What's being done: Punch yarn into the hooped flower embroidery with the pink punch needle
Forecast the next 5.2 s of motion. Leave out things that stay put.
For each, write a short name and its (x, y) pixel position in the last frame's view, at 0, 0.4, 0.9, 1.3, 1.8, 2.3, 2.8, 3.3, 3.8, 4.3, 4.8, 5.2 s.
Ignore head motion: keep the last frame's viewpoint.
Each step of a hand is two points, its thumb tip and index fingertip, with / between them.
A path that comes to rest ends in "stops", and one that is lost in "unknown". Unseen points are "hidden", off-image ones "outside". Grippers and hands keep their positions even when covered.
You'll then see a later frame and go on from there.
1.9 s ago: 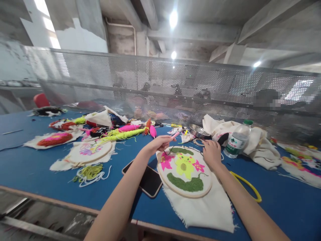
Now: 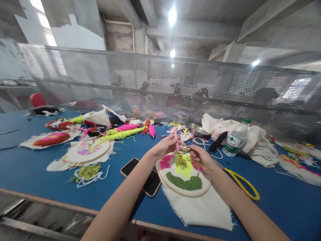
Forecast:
pink punch needle: (177, 139) (176, 139) (175, 139) (174, 141) (182, 159) (183, 160) (184, 161) (184, 161) (184, 159) stops
dark yarn strand: (186, 150) (188, 147) (187, 149) (179, 150) (178, 150) (181, 149) stops
left hand: (181, 138)/(179, 139) (181, 139)/(179, 140) (178, 138)/(179, 140) (168, 142)/(173, 142) (175, 161)/(178, 162) (178, 160)/(180, 160) (177, 161)/(180, 161) (176, 162)/(180, 160) (175, 160)/(179, 159) (174, 160)/(179, 159) (174, 160)/(179, 158) (177, 160)/(182, 159)
right hand: (189, 145)/(191, 150) (197, 141)/(198, 145) (197, 141)/(196, 144) (208, 139)/(206, 139) (199, 146)/(199, 147) (206, 147)/(206, 150) (202, 152)/(203, 153) (202, 152)/(203, 153) (200, 155)/(202, 157) (209, 150)/(206, 149) (197, 159)/(197, 159) (199, 157)/(200, 160)

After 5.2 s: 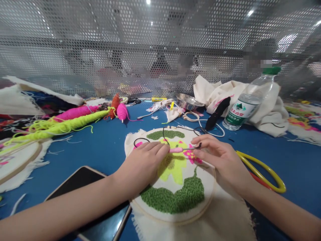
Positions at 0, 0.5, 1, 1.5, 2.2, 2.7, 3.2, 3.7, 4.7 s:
pink punch needle: (173, 151) (172, 151) (172, 151) (173, 152) (172, 152) (172, 152) (171, 150) (167, 125) (152, 127)
dark yarn strand: (166, 138) (166, 138) (165, 138) (166, 139) (165, 139) (165, 139) (165, 138) (165, 150) (155, 159)
left hand: (158, 157)/(167, 154) (155, 158)/(164, 155) (155, 159)/(163, 157) (158, 159)/(166, 156) (159, 157)/(165, 156) (160, 159)/(165, 157) (161, 159)/(163, 157) (166, 133)/(169, 143) (155, 128)/(160, 131)
right hand: (194, 151)/(197, 155) (195, 153)/(198, 155) (192, 154)/(192, 147) (193, 151)/(196, 153) (194, 150)/(198, 152) (194, 148)/(193, 148) (199, 140)/(199, 144) (216, 102)/(211, 111) (160, 149)/(160, 158)

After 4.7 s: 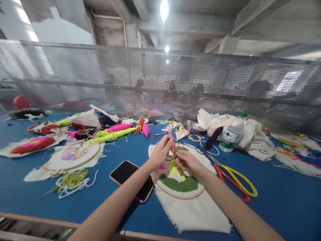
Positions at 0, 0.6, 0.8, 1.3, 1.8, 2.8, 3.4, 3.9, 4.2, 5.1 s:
pink punch needle: (172, 139) (170, 140) (166, 140) (164, 142) (158, 133) (163, 134) (162, 134) (163, 133) (163, 133) (165, 135)
red and yellow scissors: (228, 175) (226, 175) (226, 175) (278, 161) (248, 159) (195, 156) (197, 153) stops
left hand: (174, 140)/(175, 142) (164, 145)/(169, 144) (159, 146)/(165, 141) (158, 147)/(162, 144) (152, 140)/(156, 135) (157, 145)/(161, 138) (156, 142)/(160, 136) (154, 141)/(159, 135) (155, 142)/(159, 136) (160, 142)/(163, 138)
right hand: (175, 152)/(173, 159) (227, 165)/(234, 174) (226, 170)/(231, 178) (288, 170)/(286, 170) unknown

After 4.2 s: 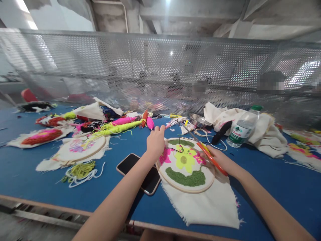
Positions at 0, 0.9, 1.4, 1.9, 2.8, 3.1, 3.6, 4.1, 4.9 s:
pink punch needle: (168, 127) (170, 128) (170, 128) (171, 130) (170, 128) (175, 133) (186, 142) (186, 143) (187, 145)
red and yellow scissors: (204, 149) (204, 148) (204, 148) (204, 148) (211, 147) (214, 149) (221, 151) stops
dark yarn strand: (180, 147) (180, 147) (180, 147) (180, 147) (180, 147) (180, 149) (181, 154) stops
left hand: (160, 135)/(164, 129) (165, 136)/(168, 132) (168, 135)/(170, 132) (167, 136)/(170, 133) (168, 133)/(168, 133) (176, 132)/(175, 131) (189, 142)/(188, 139) (189, 143)/(188, 140) (190, 145)/(190, 142)
right hand: (200, 154)/(200, 153) (202, 153)/(200, 152) (202, 152)/(199, 150) (201, 153)/(201, 153) (209, 149)/(217, 150) (214, 147)/(217, 143) (191, 157)/(189, 159) (193, 154)/(191, 156) (194, 153)/(193, 157)

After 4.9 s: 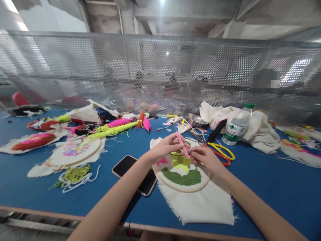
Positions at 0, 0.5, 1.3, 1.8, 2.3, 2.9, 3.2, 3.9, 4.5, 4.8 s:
pink punch needle: (182, 145) (169, 130) (187, 148) (188, 153) (181, 143) (179, 149) (180, 153) (171, 158) (182, 166) (185, 162)
embroidery hoop with yellow and pink flowers: (182, 167) (182, 167) (182, 167) (182, 164) (183, 157) (184, 155) (183, 155) (181, 157) (183, 155) (184, 155)
dark yarn strand: (177, 153) (175, 148) (172, 140) (171, 140) (172, 131) (176, 130) (181, 135) (176, 137) (186, 143) (188, 141)
left hand: (185, 145)/(185, 142) (173, 133)/(175, 132) (189, 155)/(195, 151) (160, 149)/(151, 155) (164, 140)/(163, 143) (164, 139)/(166, 139) (164, 139)/(165, 139) (165, 138)/(168, 138) (162, 166)/(173, 134) (168, 158)/(172, 132)
right hand: (189, 153)/(189, 156) (190, 151)/(189, 144) (189, 156)/(189, 159) (188, 159)/(187, 162) (178, 152)/(179, 155) (172, 158)/(168, 160) (173, 162)/(168, 164) (167, 166)/(164, 166) (170, 169)/(167, 168) (173, 163)/(170, 160)

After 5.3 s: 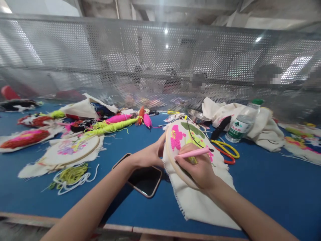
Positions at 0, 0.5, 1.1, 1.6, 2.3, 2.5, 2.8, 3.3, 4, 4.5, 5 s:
pink punch needle: (192, 153) (193, 151) (193, 152) (188, 145) (194, 147) (194, 147) (195, 148) (194, 142) (187, 160) (179, 169) (182, 156)
embroidery hoop with yellow and pink flowers: (191, 155) (191, 154) (192, 154) (191, 154) (194, 153) (194, 153) (194, 153) (193, 155) (197, 152) (202, 150) (190, 154)
dark yarn strand: (193, 136) (192, 136) (194, 136) (191, 130) (196, 131) (196, 131) (195, 132) (193, 131) (198, 136) (197, 142) (188, 137)
left hand: (172, 171)/(177, 128) (175, 158)/(177, 129) (175, 160)/(179, 128) (171, 148)/(179, 130) (172, 151)/(176, 131) (172, 151)/(176, 131) (173, 151)/(176, 132) (173, 151)/(177, 134) (174, 144)/(178, 138) (172, 140)/(168, 146) (172, 140)/(168, 146)
right hand: (177, 157)/(179, 159) (179, 156)/(179, 157) (181, 157)/(179, 158) (178, 155)/(178, 155) (184, 154)/(180, 155) (184, 155)/(179, 155) (181, 154)/(182, 156) (183, 151)/(181, 150) (178, 163)/(176, 163) (173, 170)/(170, 168) (175, 162)/(172, 163)

